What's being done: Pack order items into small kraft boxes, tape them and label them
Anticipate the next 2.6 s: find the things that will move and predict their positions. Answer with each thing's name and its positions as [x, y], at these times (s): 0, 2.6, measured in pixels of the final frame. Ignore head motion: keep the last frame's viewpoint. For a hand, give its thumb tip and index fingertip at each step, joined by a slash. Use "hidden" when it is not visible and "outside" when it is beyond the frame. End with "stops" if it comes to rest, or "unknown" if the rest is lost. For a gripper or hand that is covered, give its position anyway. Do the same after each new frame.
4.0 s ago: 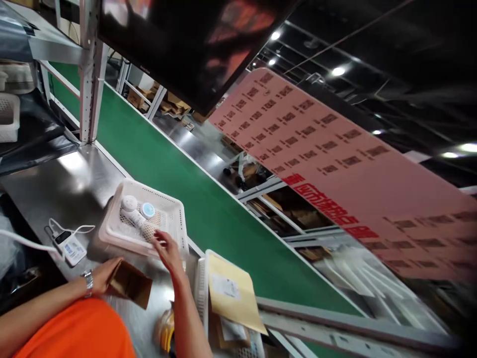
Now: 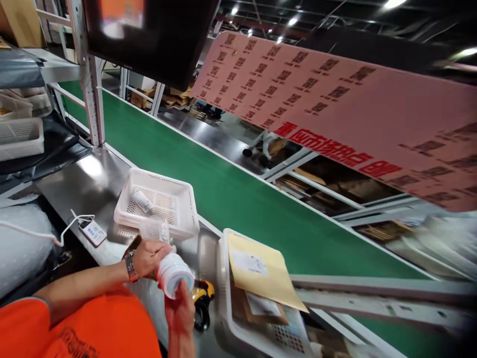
bubble wrap pouch: [162, 249] [160, 259]
left hand: [171, 247]/[168, 263] [176, 288]/[177, 295]
right hand: [182, 276]/[174, 272] [160, 273]/[161, 256]

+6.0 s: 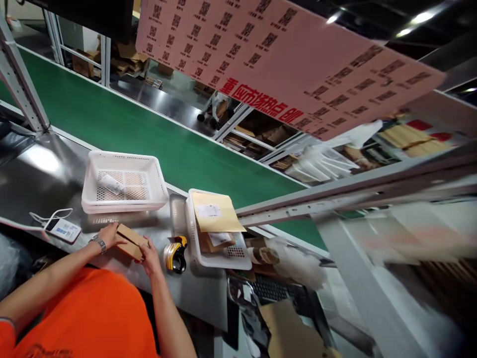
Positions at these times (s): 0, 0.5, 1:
left hand: [125, 241]/[119, 229] [122, 232]/[122, 232] [124, 231]/[124, 235]
right hand: [140, 240]/[142, 236] [146, 243]/[149, 239] [169, 250]/[172, 243]

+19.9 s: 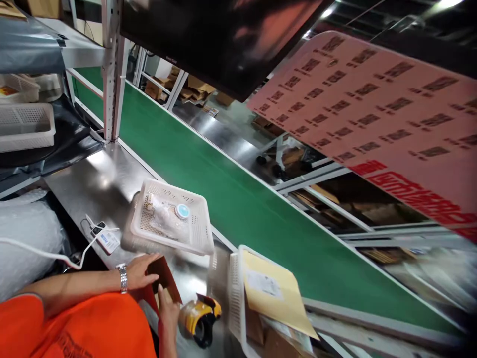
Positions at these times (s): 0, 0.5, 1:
left hand: [157, 278]/[160, 255] [156, 309]/[161, 273] [155, 287]/[156, 255]

